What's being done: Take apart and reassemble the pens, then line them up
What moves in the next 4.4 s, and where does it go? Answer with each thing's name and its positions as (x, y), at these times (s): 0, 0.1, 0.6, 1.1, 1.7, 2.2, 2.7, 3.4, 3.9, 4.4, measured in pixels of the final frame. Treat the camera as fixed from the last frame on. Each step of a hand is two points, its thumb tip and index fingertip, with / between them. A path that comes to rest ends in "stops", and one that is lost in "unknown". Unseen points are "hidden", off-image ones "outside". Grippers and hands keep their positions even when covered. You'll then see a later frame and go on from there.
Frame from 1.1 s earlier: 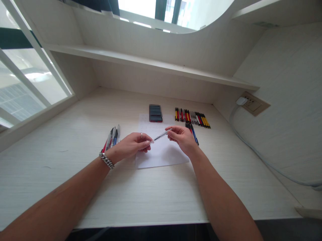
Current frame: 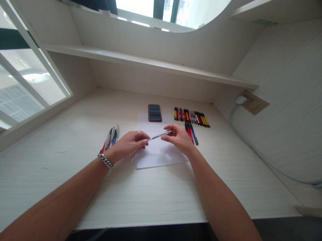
white and silver pen: (160, 135) (160, 135) (160, 135) (159, 136) (159, 136) (159, 136) (159, 136) (159, 135) (158, 137) (151, 141)
left hand: (149, 142)/(150, 141) (149, 141)/(150, 141) (148, 141)/(150, 140) (148, 140)/(150, 140) (148, 139)/(150, 139) (148, 139)/(149, 139) (148, 138)/(149, 138) (147, 138)/(149, 138) (146, 139)/(148, 138) (155, 145)/(152, 137)
right hand: (162, 137)/(164, 130) (163, 136)/(164, 130) (161, 137)/(162, 135) (161, 137)/(163, 138) (161, 137)/(161, 133) (162, 137)/(162, 136) (162, 135)/(162, 139) (161, 138)/(162, 136) (162, 137)/(163, 141) (154, 145)/(149, 141)

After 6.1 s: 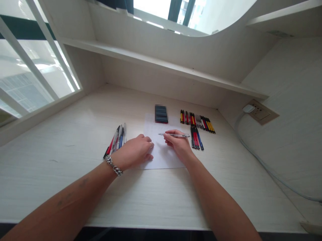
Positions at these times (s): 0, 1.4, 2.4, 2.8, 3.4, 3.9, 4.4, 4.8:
white and silver pen: (175, 135) (167, 134) (166, 138) (165, 137) (208, 133) (206, 138) stops
left hand: (153, 156)/(151, 153) (157, 140)/(156, 137) (155, 139)/(153, 140) (154, 135)/(153, 135) (157, 139)/(155, 135) (151, 133)/(149, 132) (127, 126)/(125, 128) (128, 136)/(122, 137)
right hand: (167, 133)/(167, 133) (164, 127)/(159, 135) (174, 131)/(170, 131) (172, 137)/(167, 139) (205, 133)/(204, 133) (203, 137)/(203, 139) (202, 138)/(202, 140) (202, 131)/(202, 131)

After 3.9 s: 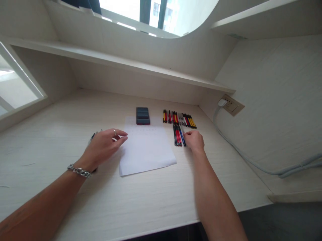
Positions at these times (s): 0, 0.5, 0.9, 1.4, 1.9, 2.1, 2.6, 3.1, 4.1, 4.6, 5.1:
clear click pen (main barrel): (95, 139) (95, 139) (94, 145) (101, 139) (134, 141) (137, 145) (133, 146) (130, 146) (154, 141) (161, 139) (160, 139)
left hand: (126, 137)/(127, 136) (101, 133)/(99, 135) (103, 143)/(97, 145) (102, 144)/(97, 147) (131, 143)/(131, 144) (136, 146)/(136, 147) (124, 139)/(127, 138) (122, 141)/(127, 140) (126, 141)/(131, 141) (128, 142)/(132, 142) (132, 145)/(136, 144)
right hand: (184, 133)/(184, 135) (183, 134)/(184, 136) (181, 128)/(182, 128) (169, 130)/(169, 130) (166, 130)/(165, 131) (164, 132)/(162, 133) (153, 140)/(150, 140) (144, 145)/(140, 143) (163, 125)/(160, 129) (170, 123)/(166, 133) (169, 124)/(164, 132)

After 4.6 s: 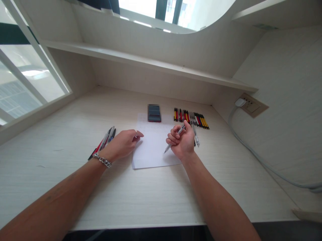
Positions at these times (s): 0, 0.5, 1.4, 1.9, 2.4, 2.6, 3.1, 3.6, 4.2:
clear click pen (main barrel): (176, 137) (175, 136) (151, 131) (151, 140) stops
left hand: (140, 138)/(144, 138) (145, 141)/(148, 140) (146, 130)/(145, 131) (154, 143)/(154, 140) (148, 140)/(150, 140) (148, 139)/(147, 145) (148, 141)/(149, 141) stops
right hand: (184, 121)/(179, 131) (182, 122)/(177, 129) (163, 132)/(160, 135) (158, 134)/(156, 140) (157, 136)/(156, 143) (157, 137)/(154, 139) (159, 136)/(157, 143) (157, 139)/(157, 138) (157, 139)/(156, 137)

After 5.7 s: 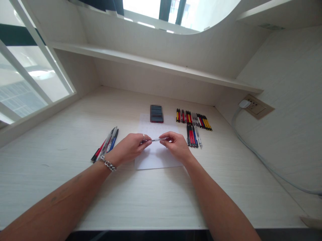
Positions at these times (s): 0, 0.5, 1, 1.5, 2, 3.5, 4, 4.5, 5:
clear click pen (main barrel): (152, 141) (144, 140) (142, 140) (143, 141) (143, 141) (143, 141) (144, 142) (148, 145) (147, 145)
clear pen front section: hidden (164, 138) (165, 135) (160, 135) (161, 132) stops
thin black ink refill: hidden (153, 139) (151, 138) (152, 140) (153, 140) (163, 141) stops
right hand: (161, 141)/(160, 138) (166, 140)/(165, 137) (168, 136)/(167, 133) (164, 134)/(162, 132) (162, 140)/(158, 138) (171, 140)/(169, 141) (163, 137)/(160, 140) (153, 140)/(151, 146) (152, 141)/(151, 148)

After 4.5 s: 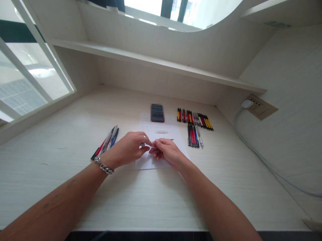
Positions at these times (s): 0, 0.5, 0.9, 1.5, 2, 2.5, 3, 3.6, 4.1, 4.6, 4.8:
clear click pen (main barrel): (148, 145) (147, 145) (145, 145) (145, 143) (145, 143) (147, 143) (145, 143) (155, 144) (159, 151) stops
small black pen clicker piece: hidden hidden (153, 144) (158, 144) (161, 143) (157, 144) (162, 144) stops
left hand: (150, 147)/(153, 148) (151, 147)/(155, 146) (148, 145)/(152, 144) (146, 144)/(155, 143) (146, 144)/(154, 142) (148, 145)/(157, 142) (149, 144)/(153, 141) (154, 146)/(156, 143) (154, 151)/(156, 148) (150, 144)/(153, 143) (153, 146)/(156, 145)
right hand: (154, 140)/(152, 147) (153, 141)/(151, 148) (154, 144)/(151, 143) (161, 144)/(158, 141) (165, 142)/(161, 141) (157, 144)/(155, 144) (166, 145)/(162, 145) (162, 143)/(161, 143) (168, 149)/(165, 149) stops

